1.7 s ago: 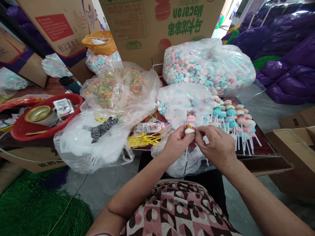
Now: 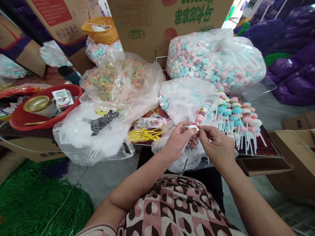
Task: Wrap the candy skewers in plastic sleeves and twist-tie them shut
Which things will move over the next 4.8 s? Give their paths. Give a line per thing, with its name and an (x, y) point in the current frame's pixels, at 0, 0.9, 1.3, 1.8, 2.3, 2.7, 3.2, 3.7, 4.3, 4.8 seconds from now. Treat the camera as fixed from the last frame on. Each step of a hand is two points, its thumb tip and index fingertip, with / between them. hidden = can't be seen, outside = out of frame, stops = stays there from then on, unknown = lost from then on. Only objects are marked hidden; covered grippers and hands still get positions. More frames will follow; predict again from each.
pastel marshmallow candy skewer: (198, 121) (199, 121) (199, 124) (198, 120) (198, 121) (198, 121) (198, 122) (202, 124) (195, 115) (182, 125)
clear printed plastic sleeve: (201, 115) (201, 116) (202, 117) (200, 114) (201, 115) (200, 114) (200, 116) (206, 120) (194, 104) (176, 117)
left hand: (198, 129)/(194, 126) (193, 124)/(195, 124) (199, 128)/(198, 124) (196, 129)/(197, 127) (197, 131)/(193, 125) (196, 130)/(191, 124) (197, 132)/(193, 124) (197, 132)/(194, 122) (202, 125)/(199, 111) (172, 102)/(175, 103)
right hand: (202, 130)/(198, 127) (203, 130)/(201, 129) (200, 132)/(198, 132) (200, 129)/(198, 127) (202, 129)/(198, 129) (201, 129)/(197, 129) (202, 131)/(199, 131) (202, 132)/(198, 132) (197, 140)/(193, 135) (196, 148)/(191, 144)

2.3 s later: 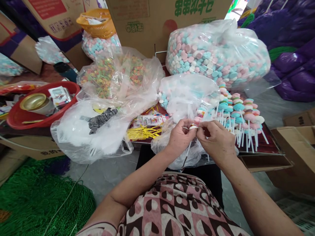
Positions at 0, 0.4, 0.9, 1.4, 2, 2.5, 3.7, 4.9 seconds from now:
pastel marshmallow candy skewer: (198, 118) (198, 118) (198, 120) (202, 121) (195, 112) (182, 123) (179, 122) (186, 111)
clear printed plastic sleeve: (201, 112) (201, 112) (201, 113) (206, 117) (195, 101) (175, 115) (176, 115) (184, 106)
left hand: (197, 128)/(193, 123) (196, 128)/(191, 122) (197, 130)/(193, 122) (197, 129)/(194, 119) (202, 122)/(199, 108) (172, 98)/(174, 99) (170, 95)/(181, 101) (196, 124)/(194, 118)
right hand: (202, 126)/(198, 127) (201, 127)/(197, 126) (202, 128)/(199, 128) (202, 129)/(199, 129) (197, 138)/(193, 132) (196, 146)/(191, 142) (191, 143)/(187, 148) (192, 135)/(187, 131)

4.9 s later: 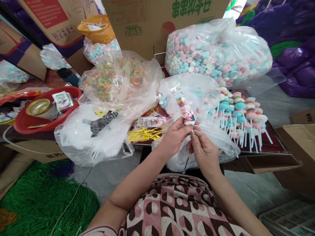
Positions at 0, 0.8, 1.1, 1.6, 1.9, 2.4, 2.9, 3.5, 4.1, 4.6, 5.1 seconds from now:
pastel marshmallow candy skewer: (186, 112) (188, 115) (188, 115) (189, 115) (189, 115) (191, 114) (197, 115) (200, 115) (200, 114) stops
clear printed plastic sleeve: (184, 108) (186, 110) (187, 110) (187, 111) (187, 111) (191, 109) (196, 112) stops
left hand: (196, 125)/(194, 119) (196, 127)/(193, 126) (196, 126)/(195, 126) (196, 127)/(196, 125) (197, 125)/(195, 125) (194, 124)/(192, 125) (198, 123)/(194, 123) (200, 124)/(195, 121) (203, 122)/(198, 121) (200, 123)/(195, 121) (198, 124)/(195, 122)
right hand: (192, 136)/(187, 132) (198, 125)/(195, 125) (200, 124)/(197, 127) (200, 124)/(196, 123) (201, 124)/(197, 124) (200, 128)/(196, 128) (203, 129)/(199, 131) (203, 127)/(205, 122) (204, 123)/(207, 122) (203, 122)/(205, 122) (201, 124)/(200, 123)

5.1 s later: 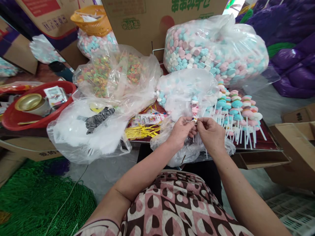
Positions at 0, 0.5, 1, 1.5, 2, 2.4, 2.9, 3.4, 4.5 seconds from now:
pastel marshmallow candy skewer: (195, 111) (196, 112) (198, 115) (199, 114) (199, 113) (199, 113) (199, 113) (202, 111) (193, 108)
clear printed plastic sleeve: (195, 107) (195, 108) (199, 112) (200, 111) (200, 109) (201, 109) (201, 109) (203, 109) (191, 106)
left hand: (195, 121)/(193, 120) (199, 122)/(197, 117) (197, 122)/(193, 119) (201, 124)/(197, 123) (196, 124)/(194, 118) (198, 125)/(196, 119) (200, 123)/(196, 120) (195, 122)/(196, 121) (197, 128)/(194, 131)
right hand: (198, 121)/(197, 121) (200, 120)/(200, 121) (199, 126)/(197, 126) (202, 127)/(199, 127) (201, 126)/(199, 123) (203, 124)/(200, 122) (203, 125)/(200, 124) (197, 131)/(194, 132) (200, 127)/(194, 128)

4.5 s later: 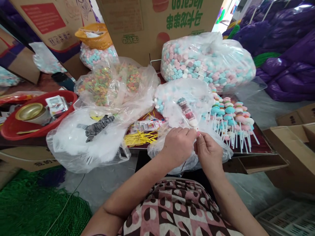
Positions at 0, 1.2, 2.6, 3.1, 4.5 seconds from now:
pastel marshmallow candy skewer: (189, 115) (187, 115) (206, 137) (207, 131) (185, 119)
clear printed plastic sleeve: (188, 113) (186, 113) (207, 133) (210, 128) (185, 117)
gold twist tie: (183, 167) (183, 167) (183, 167) (183, 167) (192, 163)
left hand: (194, 134)/(191, 137) (199, 126)/(208, 133) (213, 154)/(205, 165) (206, 142)/(202, 152) (190, 130)/(185, 137)
right hand: (197, 134)/(192, 134) (197, 133)/(194, 147) (214, 133)/(195, 123) (202, 133)/(201, 122) (192, 164)/(188, 169)

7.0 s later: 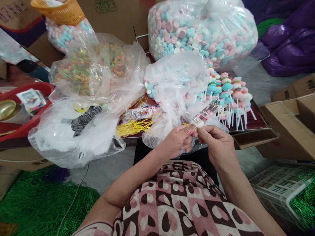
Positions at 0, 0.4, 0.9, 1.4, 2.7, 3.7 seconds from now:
pastel marshmallow candy skewer: (204, 116) (220, 128) (203, 112) (192, 106) (215, 119) (181, 119)
clear printed plastic sleeve: (206, 114) (222, 127) (204, 110) (192, 105) (218, 119) (181, 115)
gold twist tie: (190, 127) (201, 138) (192, 127) (185, 120) (180, 116) (181, 93)
left hand: (198, 123)/(195, 135) (202, 138)/(198, 148) (197, 123)/(193, 137) (186, 115)/(185, 128) (183, 112)/(188, 111) (173, 106)/(188, 123)
right hand: (197, 129)/(199, 133) (200, 139)/(193, 124) (193, 125)/(193, 129) (190, 120)/(189, 126) (188, 116)/(192, 123) (191, 96)/(184, 101)

